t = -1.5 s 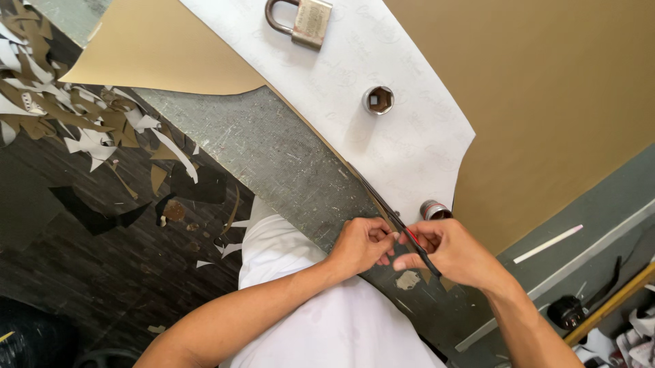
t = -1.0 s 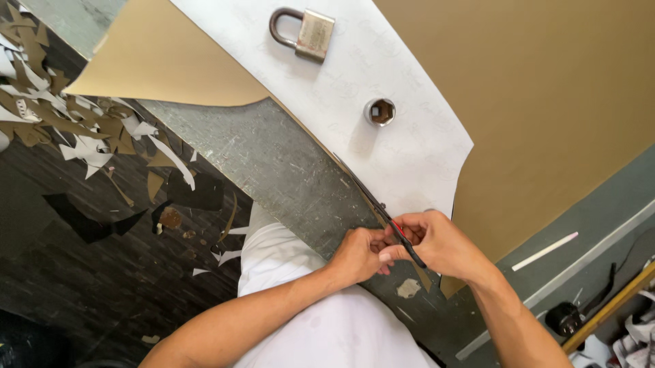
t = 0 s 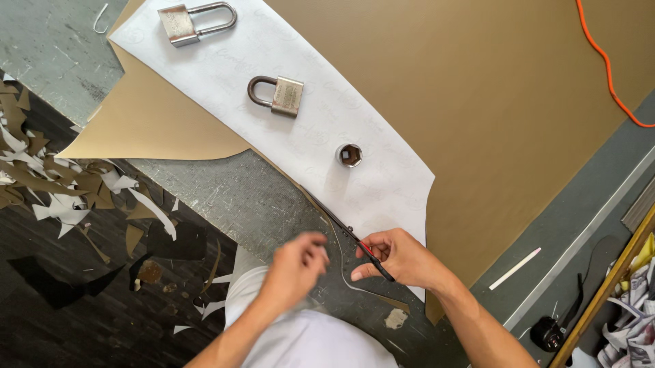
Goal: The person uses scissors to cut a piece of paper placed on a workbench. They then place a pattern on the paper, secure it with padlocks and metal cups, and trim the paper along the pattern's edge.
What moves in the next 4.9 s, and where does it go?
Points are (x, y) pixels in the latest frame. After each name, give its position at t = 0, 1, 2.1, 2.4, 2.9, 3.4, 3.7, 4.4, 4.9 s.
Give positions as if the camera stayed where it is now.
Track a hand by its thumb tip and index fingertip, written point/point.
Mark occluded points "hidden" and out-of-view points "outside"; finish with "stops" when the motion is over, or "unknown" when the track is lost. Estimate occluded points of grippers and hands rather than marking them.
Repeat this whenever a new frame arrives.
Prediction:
black scissors with red-trimmed handles: (353, 237) (352, 236) (341, 214) (331, 203) (303, 176) (276, 152) (276, 151) (251, 146) (250, 142)
tan triangular offcut with thin tail: (152, 123) (150, 123) (158, 129) (159, 126) (164, 119) (165, 121) (158, 118) (159, 128) (159, 122)
left hand: (320, 253)/(325, 238) (313, 207)/(316, 210) (324, 207)/(328, 213) (323, 210)/(326, 215) (318, 214)/(323, 214) (317, 211)/(318, 220) (249, 165)/(243, 172) (175, 116)/(171, 69) (174, 119)/(171, 71)
right hand: (353, 277)/(362, 263) (354, 278)/(363, 265) (341, 253)/(350, 236) (332, 242)/(339, 227) (300, 211)/(314, 206) (268, 188)/(291, 184) (270, 186)/(289, 178) (244, 179)/(268, 172) (245, 180)/(267, 172)

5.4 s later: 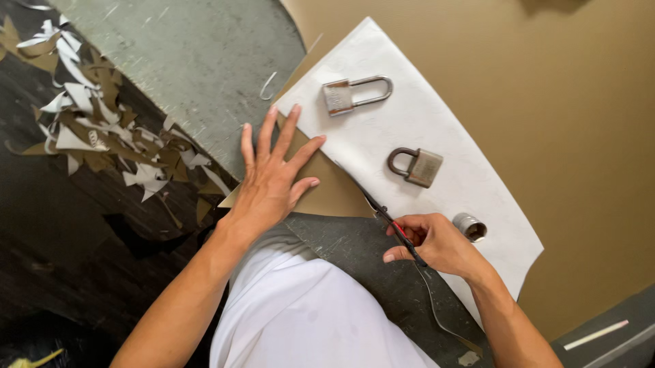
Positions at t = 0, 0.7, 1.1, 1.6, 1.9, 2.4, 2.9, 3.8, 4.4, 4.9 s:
black scissors with red-trimmed handles: (383, 213) (372, 205) (363, 201) (351, 192) (340, 182) (333, 172) (356, 201) (463, 270) (527, 332) (536, 321)
tan triangular offcut with thin tail: (305, 184) (300, 185) (302, 184) (299, 183) (298, 181) (295, 181) (257, 177) hidden hidden hidden
left hand: (317, 184)/(324, 141) (314, 188)/(304, 124) (317, 192)/(306, 130) (319, 196)/(267, 108) (320, 195)/(252, 112) (319, 195)/(256, 114) (267, 182)/(202, 101) (403, 236)/(414, 209) (515, 335)/(536, 310) (523, 283)/(542, 258)
right hand: (384, 259)/(394, 243) (371, 248)/(382, 233) (361, 242)/(372, 227) (348, 233)/(358, 221) (339, 227)/(354, 217) (326, 214)/(349, 203) (351, 251)/(372, 241) (447, 321)/(446, 298) (513, 363)/(511, 348) (534, 357)/(519, 342)

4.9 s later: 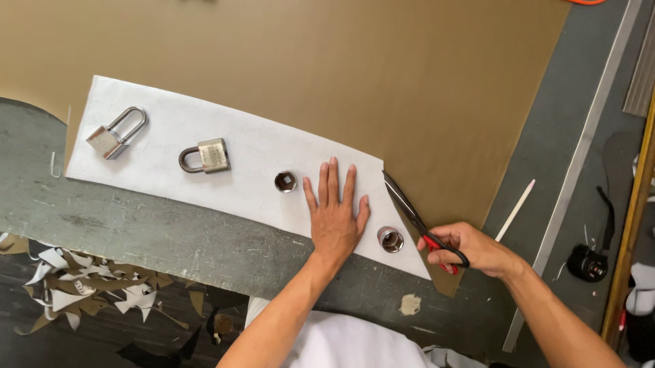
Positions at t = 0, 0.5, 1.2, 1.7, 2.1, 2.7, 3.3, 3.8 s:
black scissors with red-trimmed handles: (419, 224) (431, 192) (427, 187) (403, 176) (397, 168) (384, 162) (356, 152) (356, 154)
left hand: (365, 198)/(350, 166) (371, 206)/(359, 172) (374, 208)/(352, 169) (375, 211)/(353, 170) (369, 212)/(352, 175) (328, 191)/(284, 165) (325, 191)/(287, 168) (320, 194)/(286, 169)
right hand: (427, 261)/(421, 253) (447, 229)/(445, 213) (442, 225)/(440, 206) (417, 212)/(418, 195) (411, 206)/(413, 190) (399, 198)/(403, 184) (366, 185)/(366, 170) (368, 190)/(371, 173)

